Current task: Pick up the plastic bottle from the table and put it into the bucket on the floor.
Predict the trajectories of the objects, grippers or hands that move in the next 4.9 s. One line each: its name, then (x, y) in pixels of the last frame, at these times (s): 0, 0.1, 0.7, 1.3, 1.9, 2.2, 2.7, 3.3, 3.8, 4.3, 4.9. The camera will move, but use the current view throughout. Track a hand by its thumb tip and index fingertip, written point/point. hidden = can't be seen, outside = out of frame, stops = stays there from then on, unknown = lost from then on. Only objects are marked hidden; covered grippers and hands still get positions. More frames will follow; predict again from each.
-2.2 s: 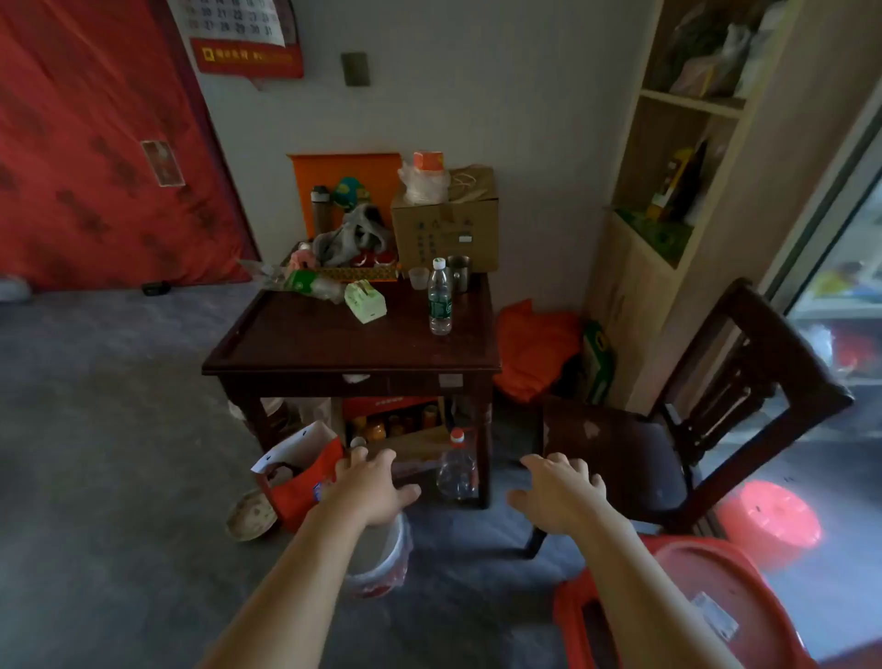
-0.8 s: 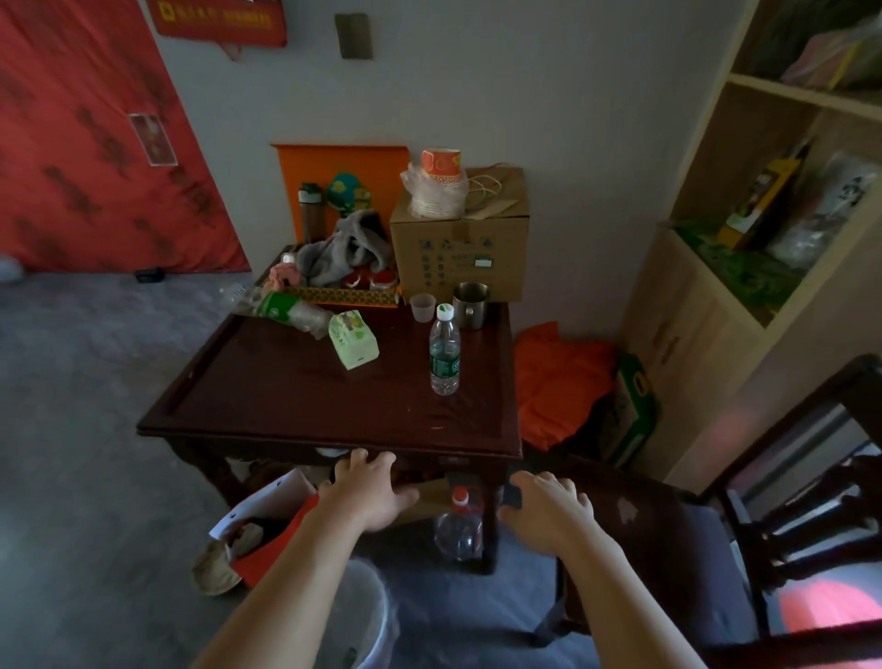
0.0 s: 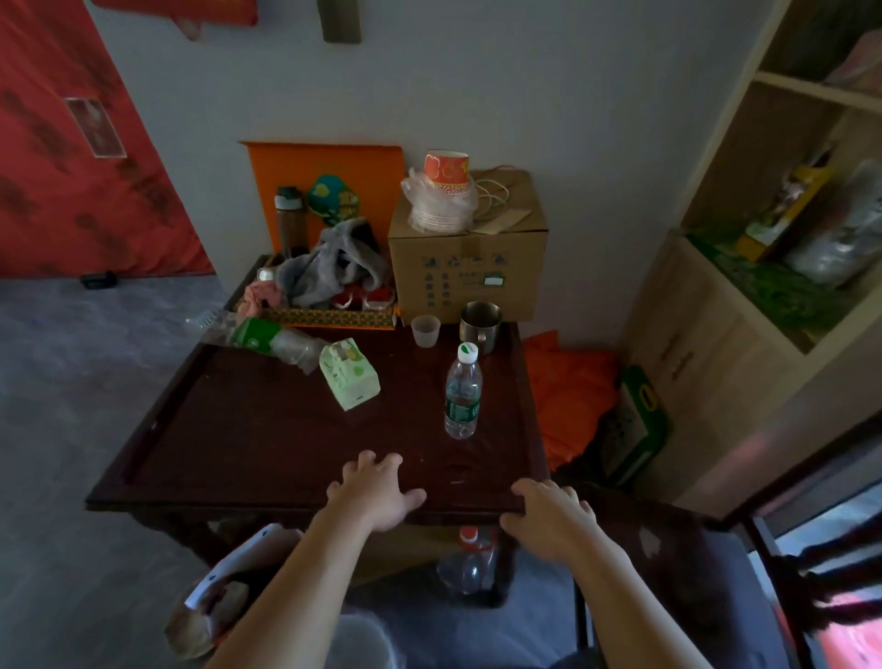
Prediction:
small clear water bottle with green label and white cap: (463, 395) (463, 395) (463, 395) (463, 395) (461, 391) (459, 386) (465, 399) (497, 459) (485, 538) (357, 628) outside
left hand: (425, 487)/(398, 452) (419, 477)/(394, 445) (419, 448)/(398, 425) (441, 423)/(417, 405) (435, 436)/(415, 415) (435, 433)/(416, 411) (440, 444)/(425, 417) (466, 501)/(444, 459) (452, 594)/(426, 534) outside/(304, 622) outside/(244, 648)
right hand: (503, 513)/(510, 488) (495, 502)/(504, 479) (485, 466)/(496, 452) (473, 429)/(491, 396) (450, 417)/(462, 389) (445, 414)/(459, 387) (447, 429)/(465, 403) (478, 497)/(496, 461) (459, 588)/(482, 541) outside/(359, 632) outside

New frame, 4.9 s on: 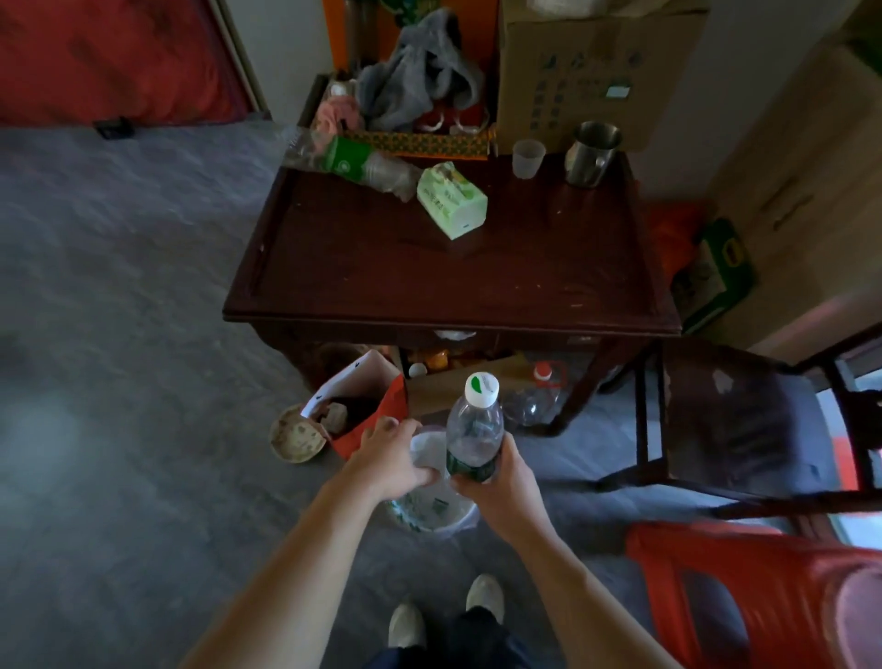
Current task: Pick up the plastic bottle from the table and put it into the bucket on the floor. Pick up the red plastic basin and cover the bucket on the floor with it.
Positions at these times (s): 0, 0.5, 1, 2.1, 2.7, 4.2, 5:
small clear water bottle with green label and white cap: (474, 432) (467, 430) (438, 441) (430, 466) (434, 464) hidden hidden
left hand: (441, 473)/(419, 419) (440, 451)/(422, 411) (417, 454)/(414, 427) (415, 449)/(415, 427) (416, 455)/(408, 434) (637, 621)/(643, 562) outside
right hand: (448, 477)/(473, 433) (450, 473)/(468, 432) (428, 465)/(440, 440) (424, 489)/(432, 476) (423, 483)/(438, 473) outside outside

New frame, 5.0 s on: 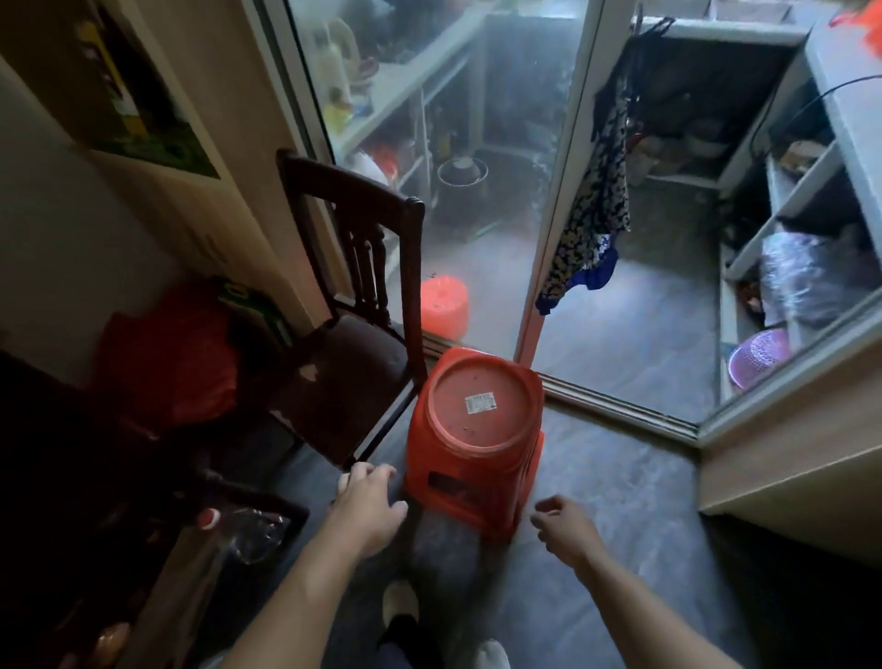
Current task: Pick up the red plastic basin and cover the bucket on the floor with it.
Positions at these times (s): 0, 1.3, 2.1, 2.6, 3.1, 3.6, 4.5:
round shallow red plastic basin with white sticker: (480, 404) (480, 404) (485, 400) (482, 399) (483, 402) (476, 407) (426, 432)
left hand: (404, 497)/(394, 465) (433, 392)/(430, 381) (435, 393)/(431, 383) (436, 396)/(432, 386) (435, 396)/(431, 387) (433, 401)/(426, 392) (358, 470)/(347, 453)
right hand: (533, 524)/(531, 519) (518, 405)/(540, 417) (518, 397)/(529, 411) (512, 396)/(517, 403) (510, 404)/(515, 406) (505, 405)/(509, 410) (462, 429)/(467, 425)

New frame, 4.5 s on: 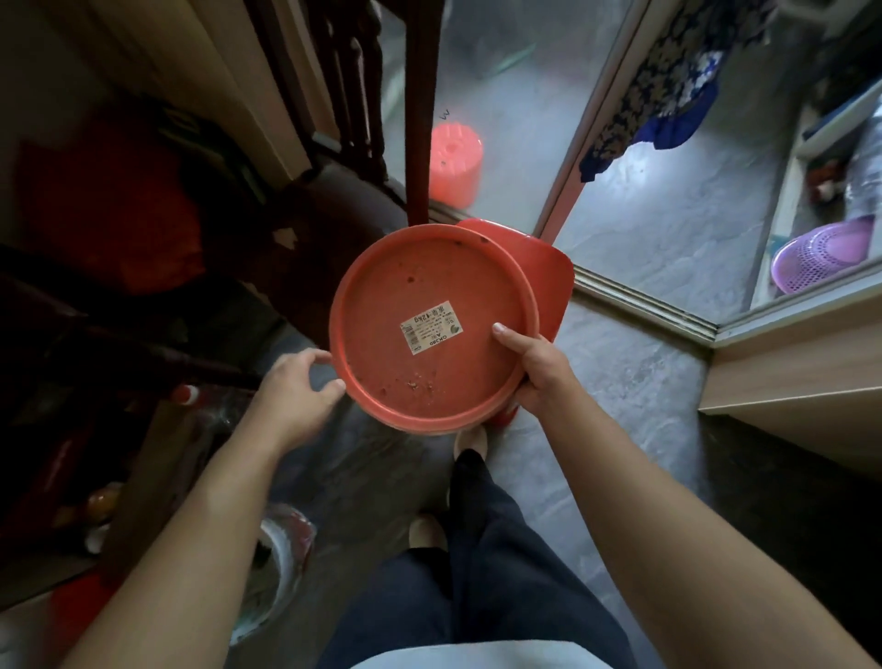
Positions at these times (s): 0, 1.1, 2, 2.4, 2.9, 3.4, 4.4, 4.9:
round shallow red plastic basin with white sticker: (434, 328) (279, 602) outside outside outside (190, 615) (217, 596) (223, 592)
left hand: (345, 379)/(329, 354) outside outside outside outside (151, 650)/(136, 643) (156, 633)/(142, 629) (170, 618)/(151, 615)
right hand: (485, 331)/(489, 324) (346, 547)/(358, 513) outside outside (215, 618)/(226, 599) (232, 579)/(235, 571) (247, 558)/(266, 533) (217, 616)/(186, 581)

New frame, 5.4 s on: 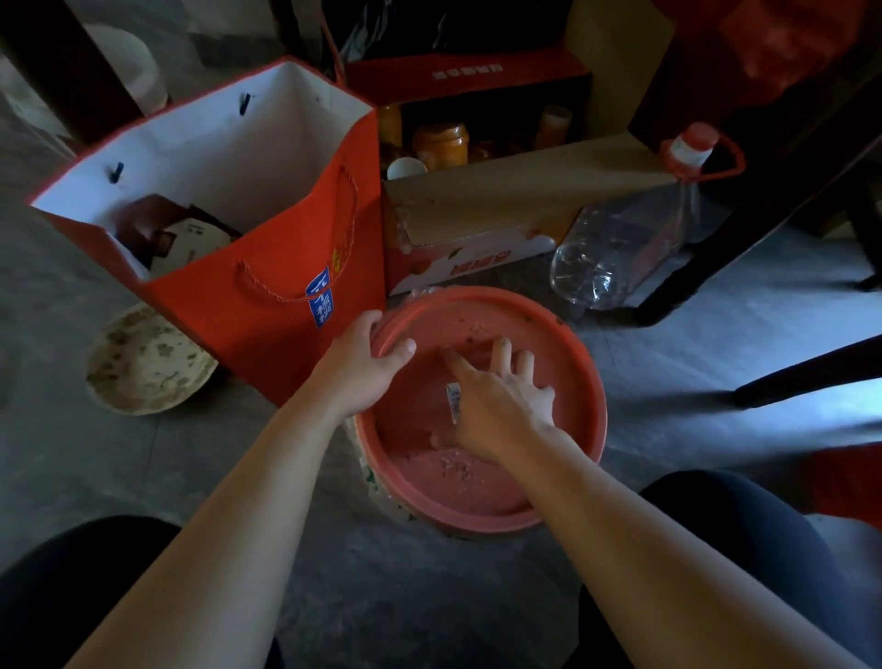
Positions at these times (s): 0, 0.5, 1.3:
right hand: (427, 435)/(446, 338) (442, 446)/(450, 347) (450, 451)/(454, 353)

